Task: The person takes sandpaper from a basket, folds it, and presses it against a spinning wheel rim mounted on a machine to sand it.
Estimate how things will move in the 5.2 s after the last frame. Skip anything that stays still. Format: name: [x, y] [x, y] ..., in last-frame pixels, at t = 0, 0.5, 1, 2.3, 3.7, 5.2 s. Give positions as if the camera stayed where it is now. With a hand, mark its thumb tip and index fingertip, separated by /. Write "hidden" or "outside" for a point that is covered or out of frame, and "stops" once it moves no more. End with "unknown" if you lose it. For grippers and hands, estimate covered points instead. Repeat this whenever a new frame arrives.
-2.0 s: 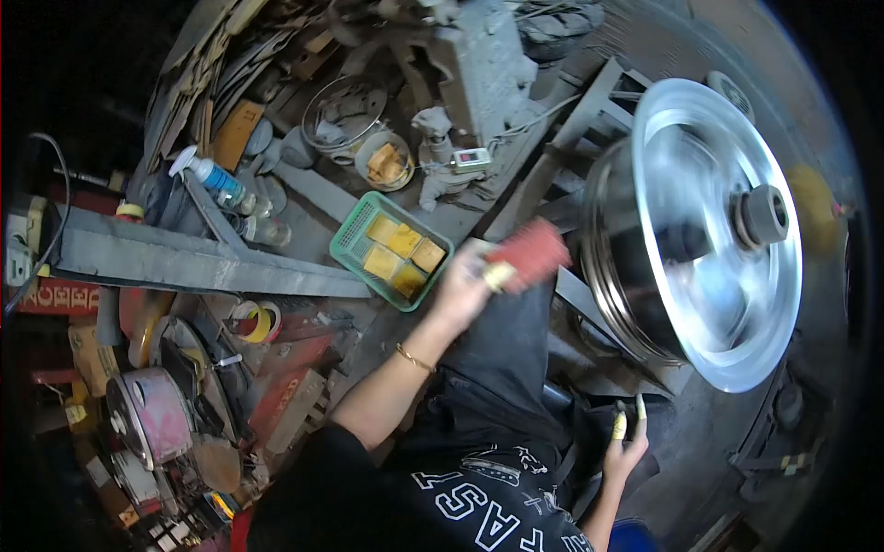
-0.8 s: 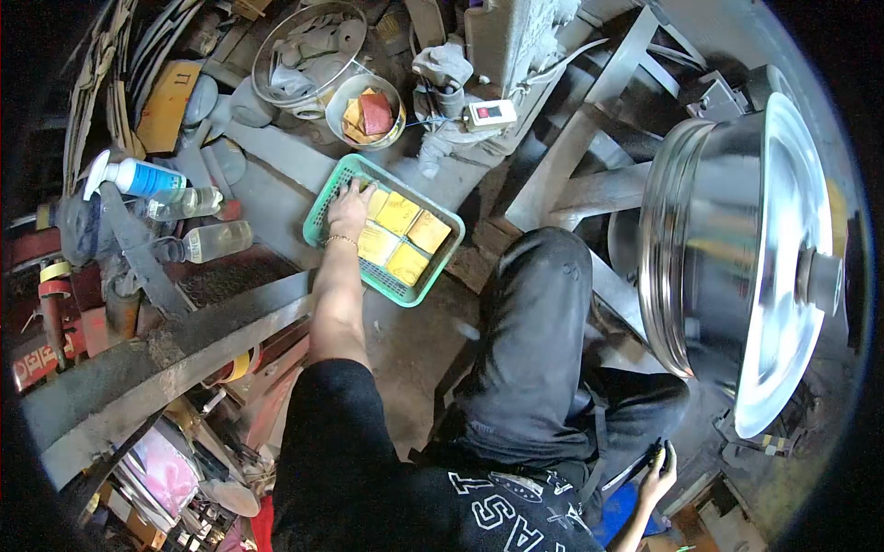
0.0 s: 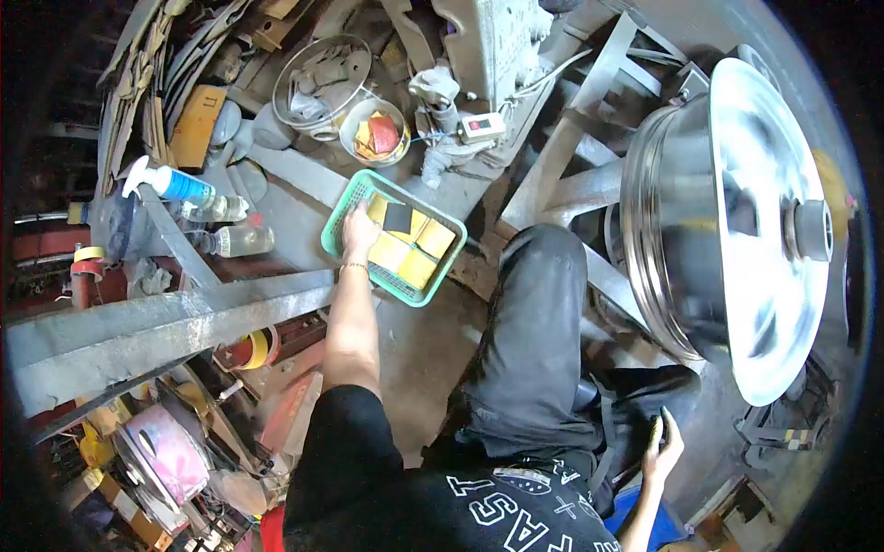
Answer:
black and yellow sandpaper piece: [398, 217] [400, 215] [379, 198] [704, 451] [684, 431] [758, 396]
left hand: [379, 220]/[368, 203] [408, 229]/[384, 212] [371, 206]/[359, 199] [693, 455]/[700, 439] [687, 434]/[695, 408] [737, 401]/[748, 400]
right hand: [661, 422]/[665, 410] [660, 430]/[664, 421] [651, 406]/[653, 393] [687, 467]/[704, 452] [663, 440]/[670, 426] [737, 415]/[756, 398]

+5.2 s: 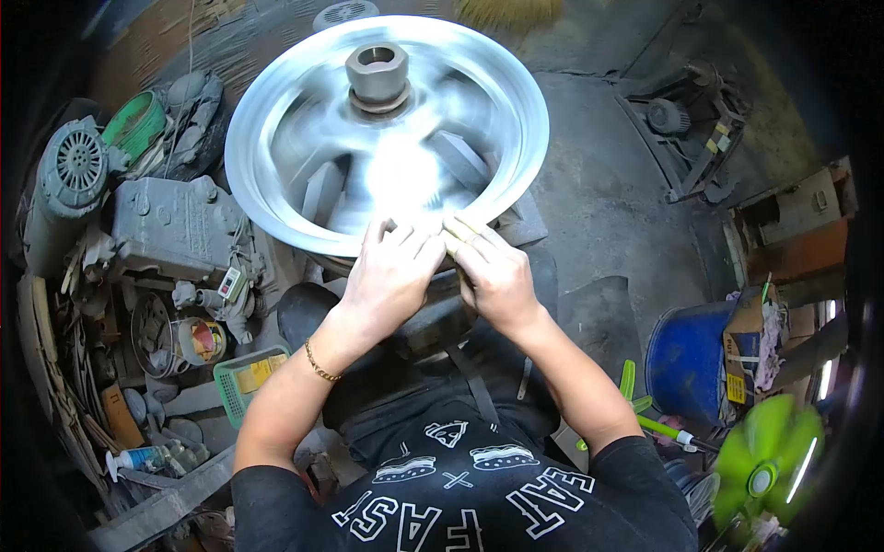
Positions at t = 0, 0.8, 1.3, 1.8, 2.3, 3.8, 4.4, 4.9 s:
black and yellow sandpaper piece: [443, 229] [462, 229] [464, 229] [466, 228] [469, 227] [439, 234] [414, 234] [418, 241]
left hand: [423, 262]/[433, 246] [446, 263]/[451, 245] [448, 265]/[453, 252] [451, 264]/[455, 252] [457, 265]/[461, 249] [422, 282]/[421, 267] [391, 277]/[397, 261] [398, 288]/[398, 271]
right hand: [463, 259]/[447, 231] [476, 258]/[464, 231] [478, 261]/[464, 231] [479, 260]/[468, 231] [477, 260]/[472, 233] [442, 281]/[434, 246] [420, 283]/[408, 249] [418, 292]/[408, 256]

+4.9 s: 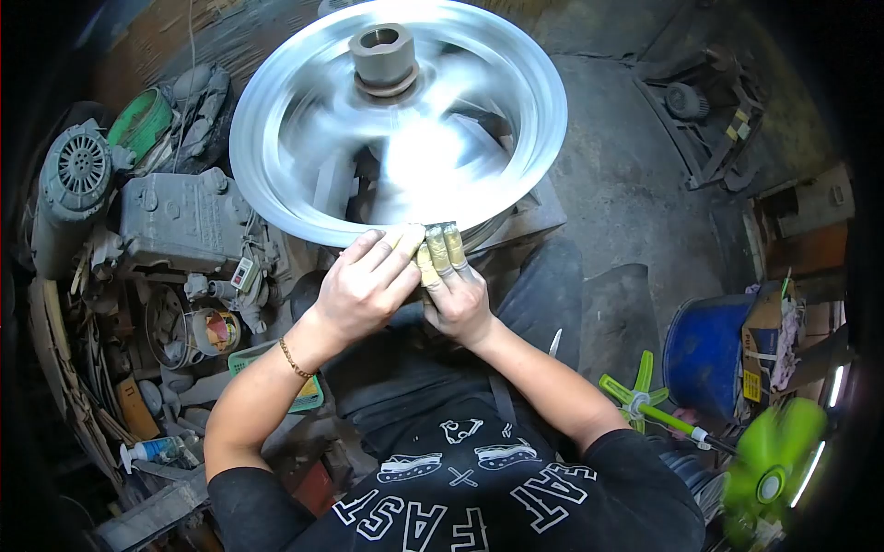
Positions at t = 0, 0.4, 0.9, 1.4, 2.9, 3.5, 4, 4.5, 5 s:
black and yellow sandpaper piece: [428, 229] [445, 230] [456, 229] [477, 226] [420, 230] [462, 228] [409, 234] [405, 234] [461, 228]
left hand: [407, 280]/[408, 262] [422, 280]/[424, 260] [428, 274]/[430, 262] [452, 271]/[455, 255] [394, 266]/[404, 253] [434, 267]/[440, 257] [390, 283]/[393, 262] [380, 280]/[386, 268] [434, 269]/[441, 254]
right hand: [430, 283]/[419, 245] [442, 283]/[434, 246] [447, 279]/[446, 242] [465, 271]/[468, 234] [430, 280]/[424, 236] [452, 283]/[454, 240] [419, 290]/[402, 250] [412, 290]/[401, 249] [446, 282]/[448, 238]

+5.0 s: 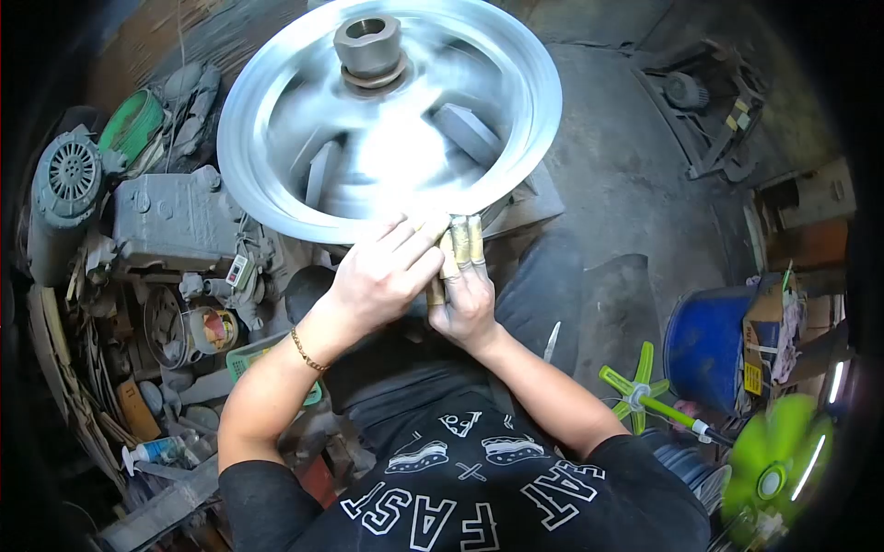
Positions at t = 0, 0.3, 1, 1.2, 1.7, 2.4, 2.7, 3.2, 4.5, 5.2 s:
black and yellow sandpaper piece: [452, 221] [440, 221] [440, 213] [444, 215] [455, 209] [449, 216] [442, 217] [464, 209] [450, 204] [480, 201]
left hand: [424, 265]/[430, 249] [413, 261]/[426, 244] [421, 251]/[432, 227] [421, 253]/[433, 232] [434, 251]/[449, 221] [422, 239]/[431, 226] [418, 241]/[425, 229] [439, 231]/[450, 219] [436, 255]/[446, 239] [456, 244]/[468, 233]
right hand: [438, 276]/[439, 232] [435, 277]/[434, 232] [458, 250]/[443, 219] [467, 249]/[450, 217] [478, 242]/[461, 212] [461, 234]/[450, 212] [458, 232]/[451, 215] [478, 228]/[468, 205] [477, 257]/[461, 213] [479, 265]/[480, 209]

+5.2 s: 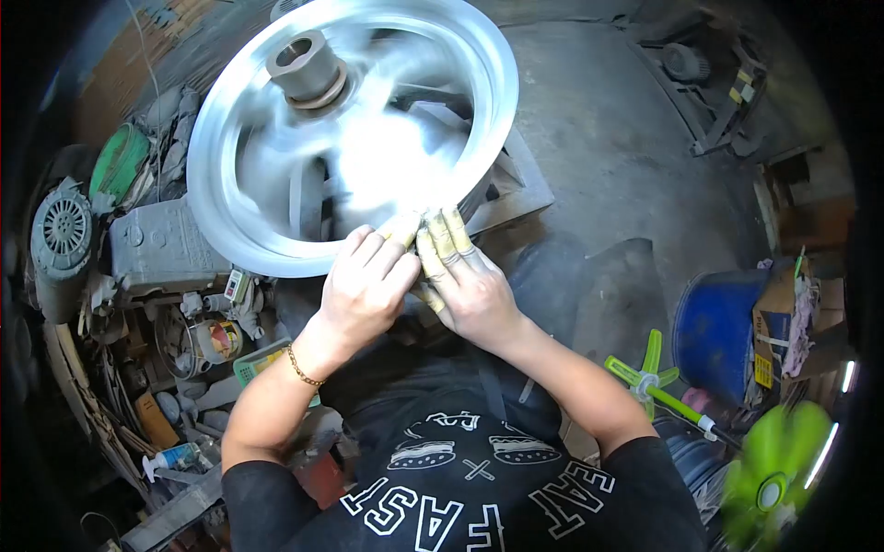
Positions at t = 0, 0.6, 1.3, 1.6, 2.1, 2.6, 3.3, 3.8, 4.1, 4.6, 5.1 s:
black and yellow sandpaper piece: [423, 221] [479, 227] [403, 280] [383, 284] [364, 250] [382, 232] [401, 233] [407, 233] [412, 231] [413, 230] [399, 234]
left hand: [399, 270]/[408, 259] [466, 265]/[471, 247] [370, 290]/[371, 281] [345, 293]/[352, 286] [353, 272]/[340, 259] [374, 286]/[377, 261] [381, 291]/[384, 273] [379, 290]/[379, 275] [384, 288]/[383, 275] [383, 291]/[387, 271] [372, 293]/[373, 276]
right hand: [431, 285]/[422, 231] [479, 247]/[479, 221] [433, 268]/[434, 248] [413, 263]/[414, 242] [402, 251]/[372, 235] [411, 277]/[390, 238] [418, 284]/[400, 245] [419, 289]/[401, 245] [422, 287]/[408, 242] [422, 285]/[408, 243] [412, 289]/[393, 245]

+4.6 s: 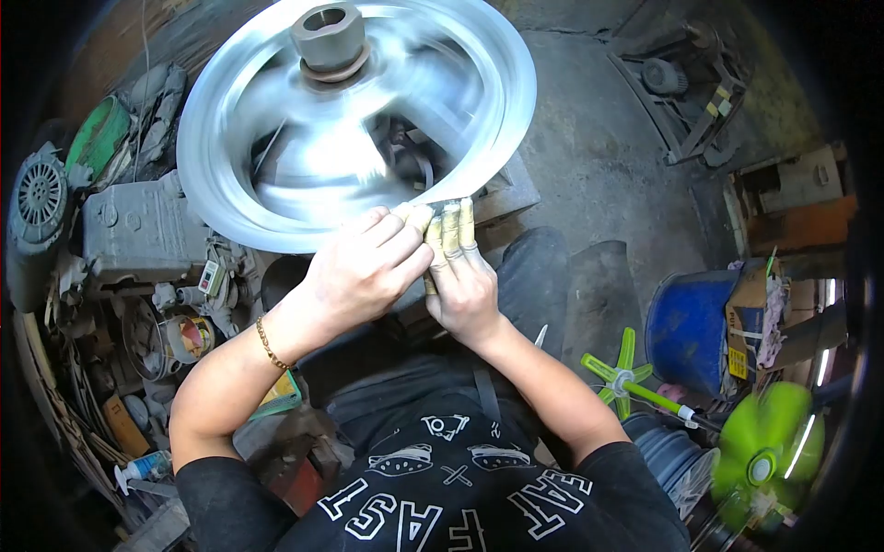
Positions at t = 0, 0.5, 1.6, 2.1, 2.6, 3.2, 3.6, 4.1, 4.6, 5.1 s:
black and yellow sandpaper piece: [438, 208] [423, 211] [427, 212] [436, 208] [443, 209] [395, 215] [356, 216] [401, 217] [441, 206] [505, 207]
left hand: [407, 269]/[414, 248] [395, 271]/[397, 252] [401, 269]/[403, 251] [409, 268]/[418, 243] [416, 266]/[423, 246] [378, 276]/[380, 258] [337, 274]/[346, 253] [374, 267]/[383, 256] [420, 261]/[428, 240] [475, 224]/[466, 206]
right hand: [438, 268]/[430, 221] [427, 272]/[415, 223] [428, 273]/[418, 224] [432, 267]/[427, 220] [436, 267]/[434, 220] [413, 273]/[394, 229] [375, 275]/[363, 231] [414, 275]/[402, 229] [438, 267]/[437, 219] [539, 211]/[526, 200]

